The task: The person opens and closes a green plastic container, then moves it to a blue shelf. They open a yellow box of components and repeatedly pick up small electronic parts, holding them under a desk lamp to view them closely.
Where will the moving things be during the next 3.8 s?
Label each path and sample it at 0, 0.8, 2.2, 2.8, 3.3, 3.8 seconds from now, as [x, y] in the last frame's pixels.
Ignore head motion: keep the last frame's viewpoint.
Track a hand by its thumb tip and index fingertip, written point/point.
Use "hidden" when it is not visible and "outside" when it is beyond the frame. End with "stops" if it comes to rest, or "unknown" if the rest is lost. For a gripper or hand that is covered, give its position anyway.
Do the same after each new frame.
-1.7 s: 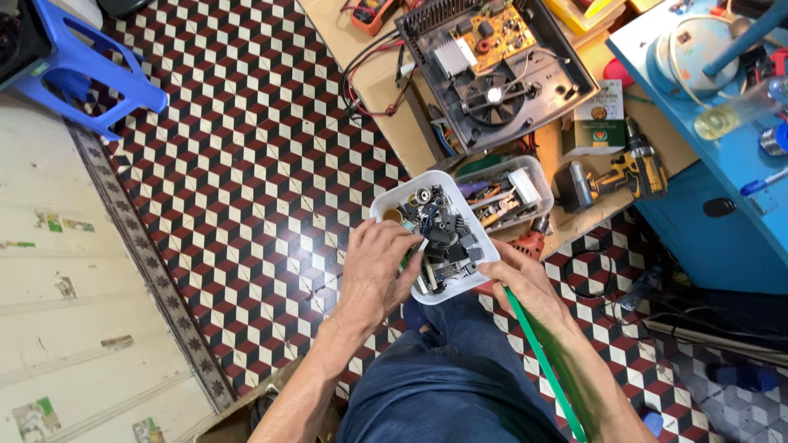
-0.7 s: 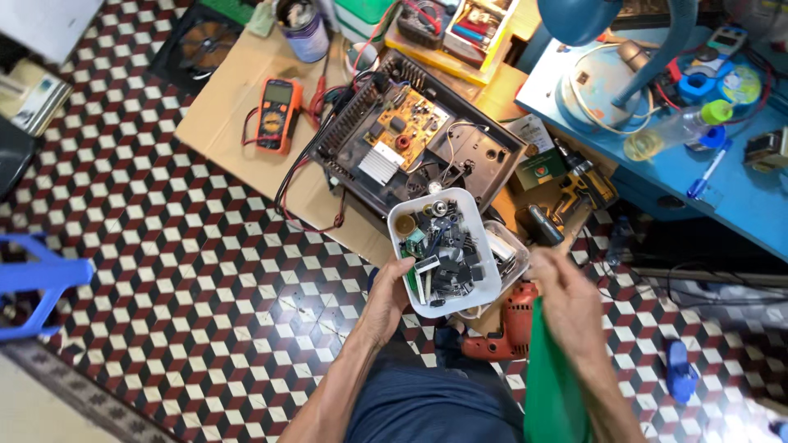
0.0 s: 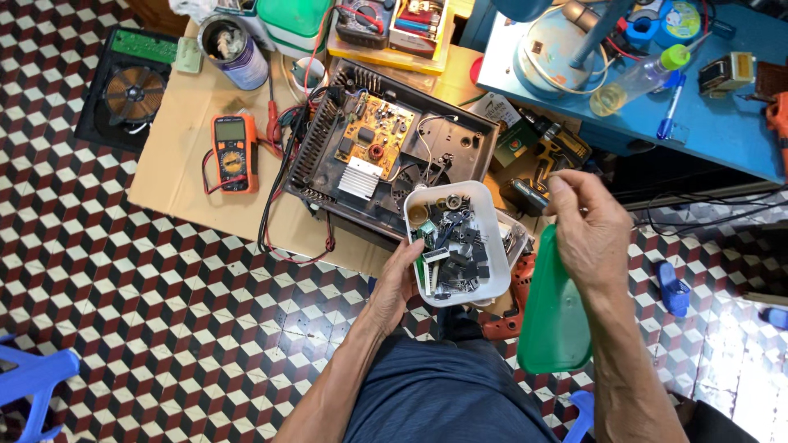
white plastic parts container: [457, 242] [505, 273] [650, 252] outside outside hidden
green plastic lid: [554, 308] [505, 278] [651, 249] outside outside hidden
left hand: [417, 242]/[433, 230] [454, 243]/[485, 235] [663, 283]/[638, 224] outside outside outside
right hand: [555, 179]/[552, 173] [544, 254]/[537, 233] [662, 288]/[649, 264] outside outside outside

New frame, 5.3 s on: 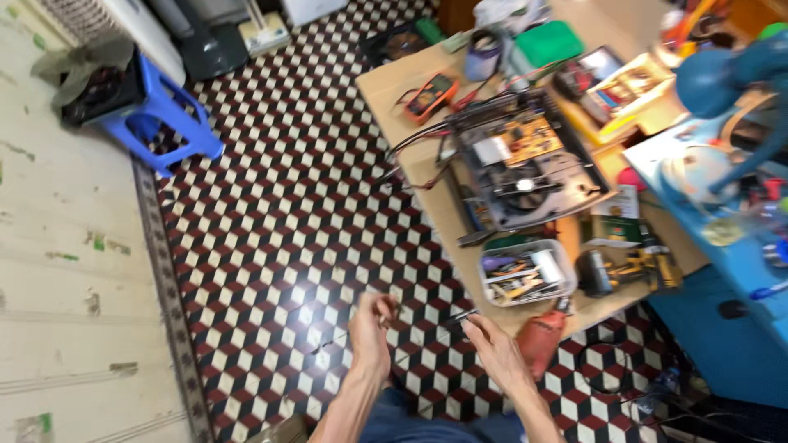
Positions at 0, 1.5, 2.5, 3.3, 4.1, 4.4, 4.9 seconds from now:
black analog multimeter: [587, 74] [476, 90] [469, 47] [448, 70] [444, 91] stops
small cardboard parts box: [632, 89] [632, 89] [514, 87] [493, 55] [509, 79] stops
yellow hinged component box: [619, 113] [619, 113] [619, 113] [619, 113] [619, 113] [490, 119] [491, 113]
left hand: [378, 300]/[383, 318] [475, 116]/[471, 85] [473, 76]/[465, 44] [450, 91]/[447, 57] [448, 96]/[453, 84] [451, 136]/[449, 133] [453, 136]/[449, 140]
right hand: [473, 325]/[476, 323] [430, 225]/[462, 235] [517, 150]/[517, 161] [500, 104]/[490, 116] [527, 134]/[523, 147] [511, 172]/[508, 180] [503, 173]/[501, 182]

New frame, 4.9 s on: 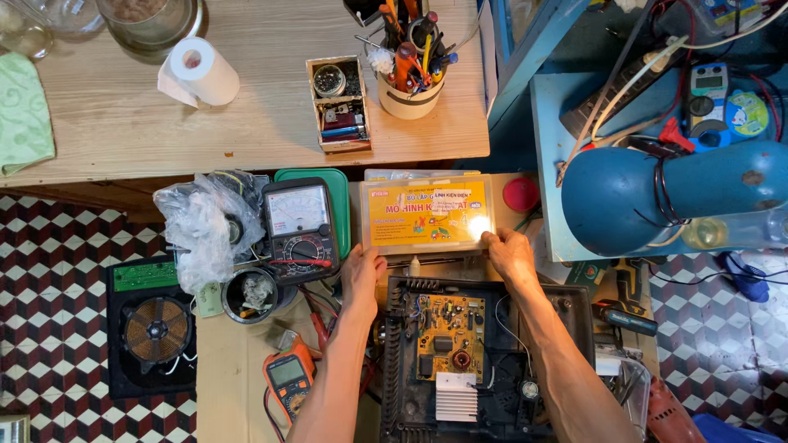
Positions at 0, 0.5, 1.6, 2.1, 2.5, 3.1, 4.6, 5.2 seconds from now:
yellow hinged component box: [426, 215] [426, 209] [429, 208] [428, 206] [425, 204] [436, 197] [432, 203] [432, 203]
small black IC chip: hidden hidden hidden hidden hidden hidden [470, 173] [495, 221]
left hand: [374, 249]/[360, 244] [370, 236]/[374, 236] [360, 235]/[366, 237] [370, 255]/[359, 240] [372, 258]/[358, 241] [407, 177]/[393, 135] [471, 177]/[466, 173] [490, 216]/[493, 204]
right hand: [488, 236]/[488, 239] [485, 228]/[481, 232] [493, 201]/[503, 196] [497, 157]/[519, 134] [508, 155]/[514, 132] [495, 264]/[496, 251] [491, 298]/[490, 282] [536, 253]/[529, 240]

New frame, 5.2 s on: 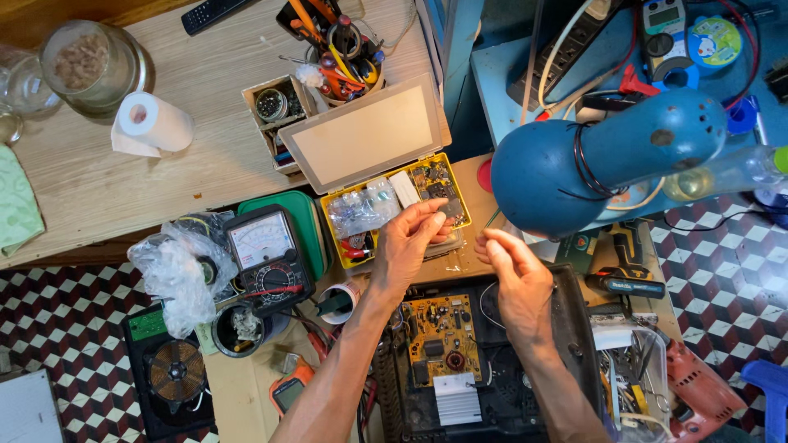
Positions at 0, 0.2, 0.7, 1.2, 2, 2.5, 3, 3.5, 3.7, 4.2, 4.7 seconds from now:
small black IC chip: [448, 220] [477, 245] [506, 273] [529, 244] [525, 242] stops
left hand: [440, 217]/[445, 202] [458, 246]/[467, 231] [487, 277]/[496, 276] [517, 257]/[518, 245] [510, 242]/[504, 223] stops
right hand: [492, 246]/[485, 233] [498, 258]/[492, 234] [524, 272]/[508, 269] [553, 237]/[531, 243] [541, 233]/[533, 221] [538, 235]/[528, 224] stops

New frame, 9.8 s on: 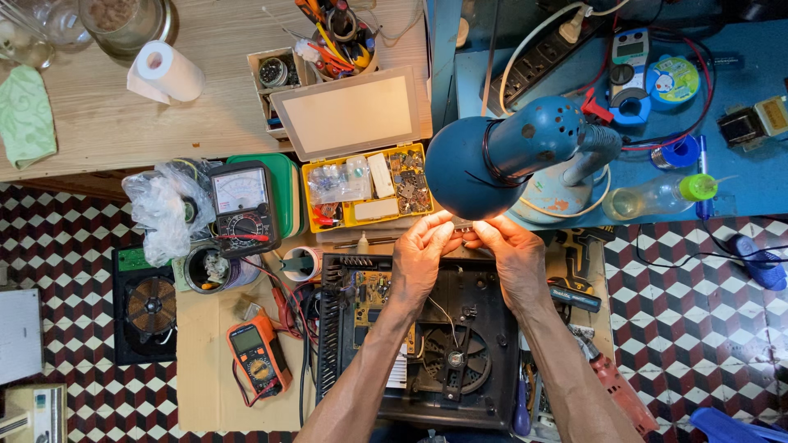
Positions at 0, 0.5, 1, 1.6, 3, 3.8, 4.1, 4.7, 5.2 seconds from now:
small black IC chip: hidden hidden hidden hidden hidden [443, 213] [457, 218] [465, 223] [462, 223]
left hand: [448, 226]/[453, 212] [448, 225]/[454, 212] [448, 226]/[453, 212] [449, 226]/[454, 212] [419, 186]/[414, 168] [432, 216]/[447, 210] [463, 230]/[454, 210] [474, 236]/[456, 214] [470, 237]/[455, 217]
right hand: [479, 225]/[470, 215] [480, 226]/[472, 215] [480, 226]/[471, 216] [481, 226]/[472, 215] [496, 265]/[478, 266] [463, 219]/[458, 226] [476, 222]/[467, 228] [484, 218]/[479, 220] [481, 218]/[475, 221]

